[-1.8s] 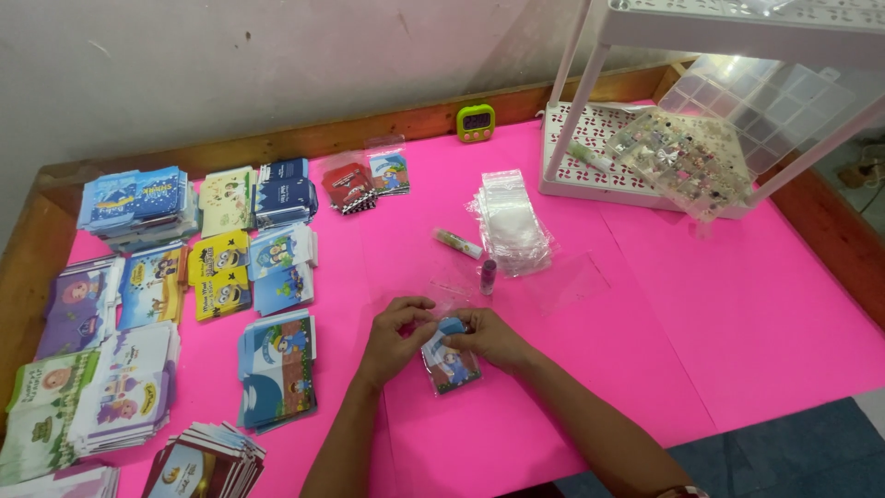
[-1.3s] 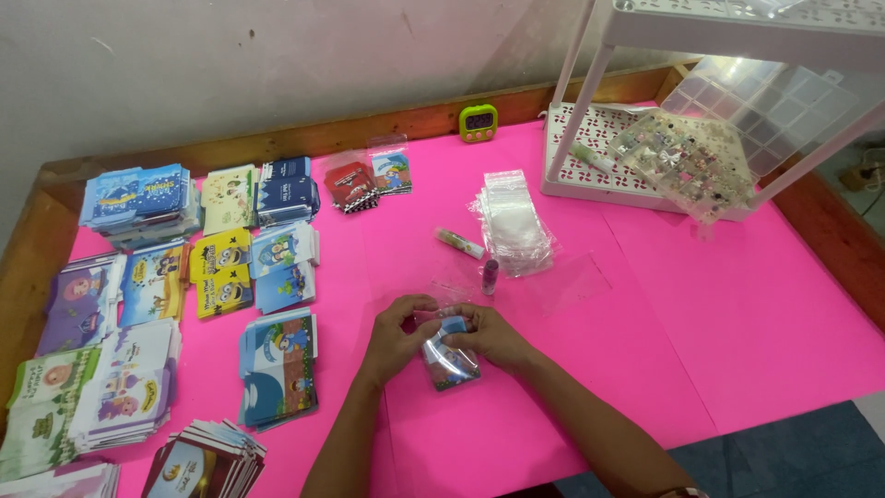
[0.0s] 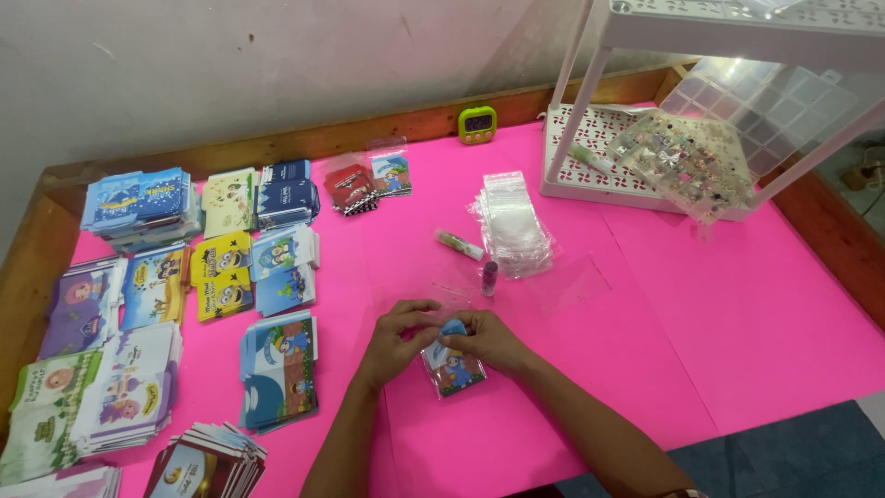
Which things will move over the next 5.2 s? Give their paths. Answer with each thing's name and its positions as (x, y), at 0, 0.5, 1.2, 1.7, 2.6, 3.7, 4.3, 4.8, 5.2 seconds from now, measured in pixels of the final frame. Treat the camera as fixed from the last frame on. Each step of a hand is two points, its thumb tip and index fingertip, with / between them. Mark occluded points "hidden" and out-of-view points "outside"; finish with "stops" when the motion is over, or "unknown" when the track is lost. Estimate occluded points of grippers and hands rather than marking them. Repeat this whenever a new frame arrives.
blue cartoon envelope in clear sleeve: (452, 360) (450, 349) (435, 297) (394, 201) (395, 166) (396, 159) (393, 167) stops
left hand: (439, 333)/(442, 326) (431, 324)/(428, 292) (420, 316)/(400, 272) (385, 224)/(387, 219) (380, 182)/(380, 167) (409, 181)/(403, 176) (406, 228)/(405, 230) (313, 302)/(321, 298) (307, 338)/(298, 320)
right hand: (442, 345)/(440, 332) (442, 337)/(440, 326) (446, 323)/(447, 305) (444, 337)/(434, 318) (447, 341)/(438, 328) (445, 339)/(438, 326) (444, 328)/(436, 314) (455, 307)/(455, 305) (491, 283)/(509, 263)

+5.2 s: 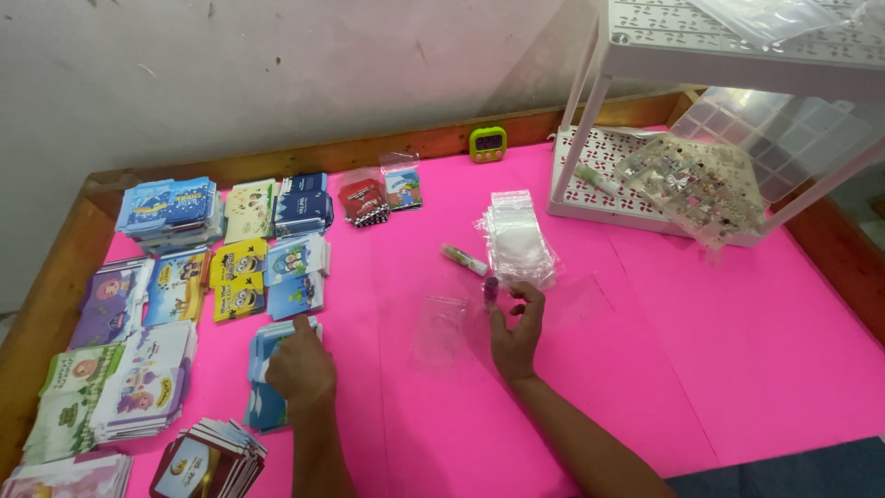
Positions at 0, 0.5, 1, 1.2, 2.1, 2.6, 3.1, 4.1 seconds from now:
blue cartoon envelope with white inside: (274, 373) (275, 373) (398, 347) (420, 352) (434, 362) (428, 370) (439, 365) (441, 363)
purple and white glue stick: (489, 292) (491, 293) (489, 295) (491, 298) (489, 307) (459, 322) (463, 317) (462, 315)
left hand: (313, 351)/(305, 334) (306, 339)/(300, 337) (379, 324)/(382, 303) (412, 325)/(423, 308) (430, 328)/(447, 313) (426, 341)/(423, 302) (435, 338)/(433, 307) (434, 338)/(435, 315)
right hand: (492, 304)/(510, 285) (484, 299)/(506, 279) (475, 312)/(510, 271) (481, 310)/(507, 271) (486, 311)/(509, 284) (455, 324)/(471, 307) (446, 321)/(473, 303) (453, 328)/(464, 306)

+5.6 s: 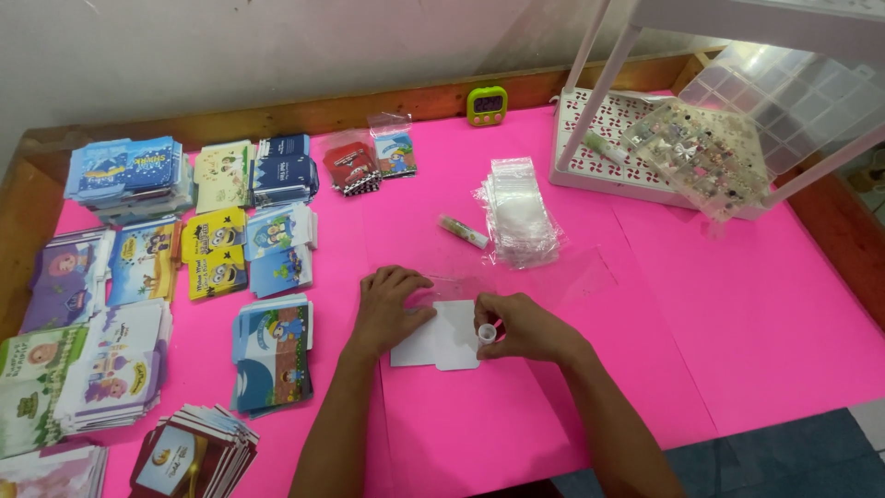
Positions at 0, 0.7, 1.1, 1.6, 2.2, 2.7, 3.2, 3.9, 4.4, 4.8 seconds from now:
blue cartoon envelope with white inside: (436, 335) (438, 334) (438, 332) (440, 332) (448, 328) stops
purple and white glue stick: (487, 333) (487, 306) (485, 293) (501, 291) (522, 264) (519, 266) (515, 272) stops
left hand: (432, 309)/(430, 286) (431, 308)/(430, 286) (430, 307)/(430, 286) (429, 308)/(432, 286) (438, 309)/(435, 296) (457, 312)/(450, 289) (454, 314)/(452, 297) (439, 313)/(445, 310) (439, 317)/(438, 314) (434, 319)/(433, 325)
right hand: (481, 360)/(485, 329) (475, 324)/(489, 300) (473, 308)/(488, 287) (491, 303)/(508, 282) (515, 281)/(524, 260) (509, 284)/(519, 263) (539, 273)/(544, 271) (473, 339)/(463, 306) (468, 341)/(470, 315) (467, 339)/(477, 305)

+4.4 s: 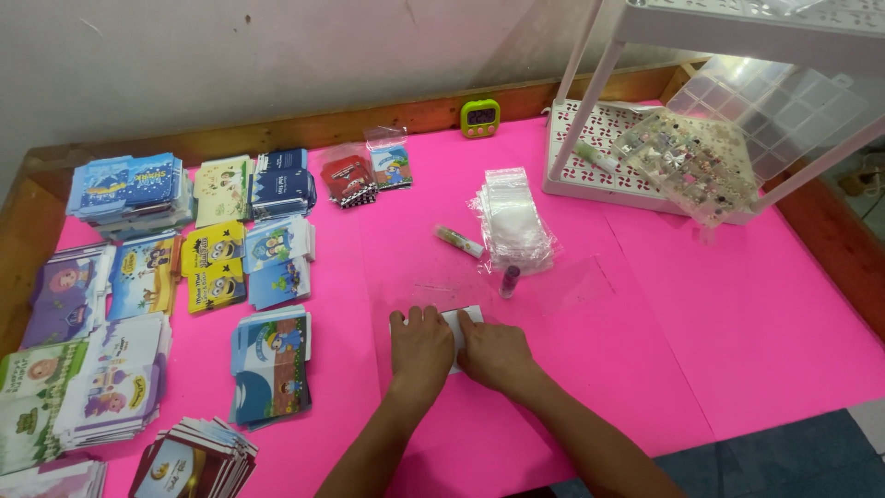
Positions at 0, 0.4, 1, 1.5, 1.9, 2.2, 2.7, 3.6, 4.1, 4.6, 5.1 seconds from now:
left hand: (435, 328)/(435, 325) (430, 330)/(430, 336) (445, 334)/(456, 315) (445, 338)/(460, 315) (446, 338)/(461, 314) (446, 336)/(460, 310) (448, 338)/(460, 313) (447, 340)/(452, 308) (447, 338)/(459, 314) (428, 333)/(434, 325) (422, 347)/(420, 314)
right hand: (465, 351)/(466, 325) (464, 350)/(473, 316) (471, 348)/(471, 315) (490, 338)/(488, 332) (493, 335)/(478, 325) (495, 338)/(469, 321) (493, 354)/(472, 339) (488, 379)/(500, 380) (485, 342)/(468, 308) (480, 347)/(470, 311) (480, 347)/(470, 313)

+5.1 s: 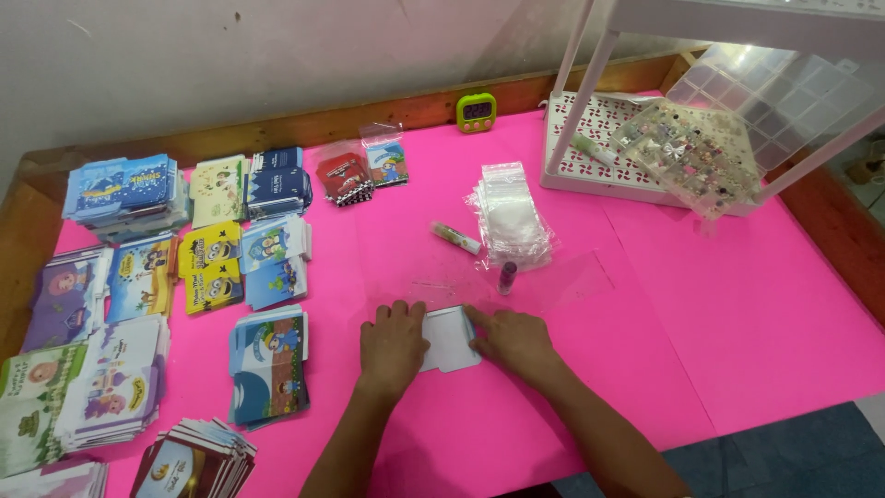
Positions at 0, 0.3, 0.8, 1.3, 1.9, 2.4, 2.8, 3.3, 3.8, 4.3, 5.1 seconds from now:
blue cartoon envelope with white inside: (442, 340) (436, 341) (452, 336) (455, 338) (453, 343) (454, 346) (454, 347) (428, 292) (369, 266) (401, 277) (417, 290)
clear plastic sleeve: hidden hidden hidden hidden hidden hidden hidden (427, 338) (428, 319) (444, 340) (447, 338)
left hand: (419, 342)/(417, 309) (417, 327)/(399, 291) (431, 299)/(432, 284) (433, 348)/(447, 303) (442, 368)/(447, 309) (438, 331)/(440, 319) (433, 327)/(433, 301) (396, 282)/(409, 273) (366, 280)/(369, 261) (387, 279)/(403, 276) (417, 301)/(417, 301)
right hand: (477, 342)/(467, 307) (477, 342)/(467, 309) (478, 343)/(466, 308) (472, 328)/(467, 302) (471, 340)/(468, 303) (464, 340)/(468, 303) (461, 327)/(463, 322) (451, 311)/(443, 300) (435, 327)/(434, 299) (441, 321)/(439, 297) (443, 312)/(443, 290)

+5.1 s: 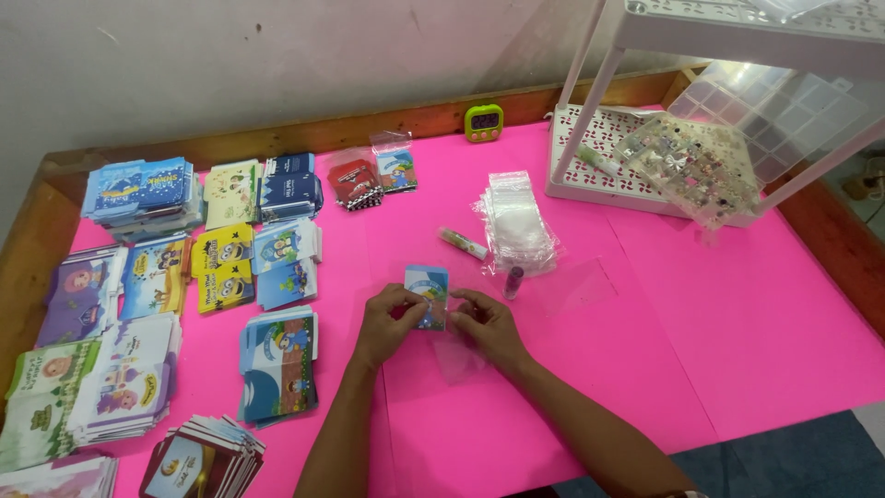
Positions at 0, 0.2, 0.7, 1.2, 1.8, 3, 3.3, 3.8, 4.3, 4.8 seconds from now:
clear plastic sleeve: (455, 343) (459, 337) (457, 328) (448, 336) (439, 352) (460, 352) (460, 351) (463, 349) stops
left hand: (426, 306)/(426, 307) (425, 300)/(425, 301) (444, 318)/(433, 315) (444, 319)/(436, 316) (406, 302)/(421, 285) (408, 292)/(398, 267) (421, 298)/(415, 276) (420, 304)/(422, 282) stops
right hand: (451, 317)/(451, 297) (452, 317)/(452, 303) (458, 307)/(463, 304) (439, 329)/(442, 313) (451, 325)/(453, 316) (451, 331)/(454, 323) (451, 326)/(452, 319) (456, 313)/(456, 315) stops

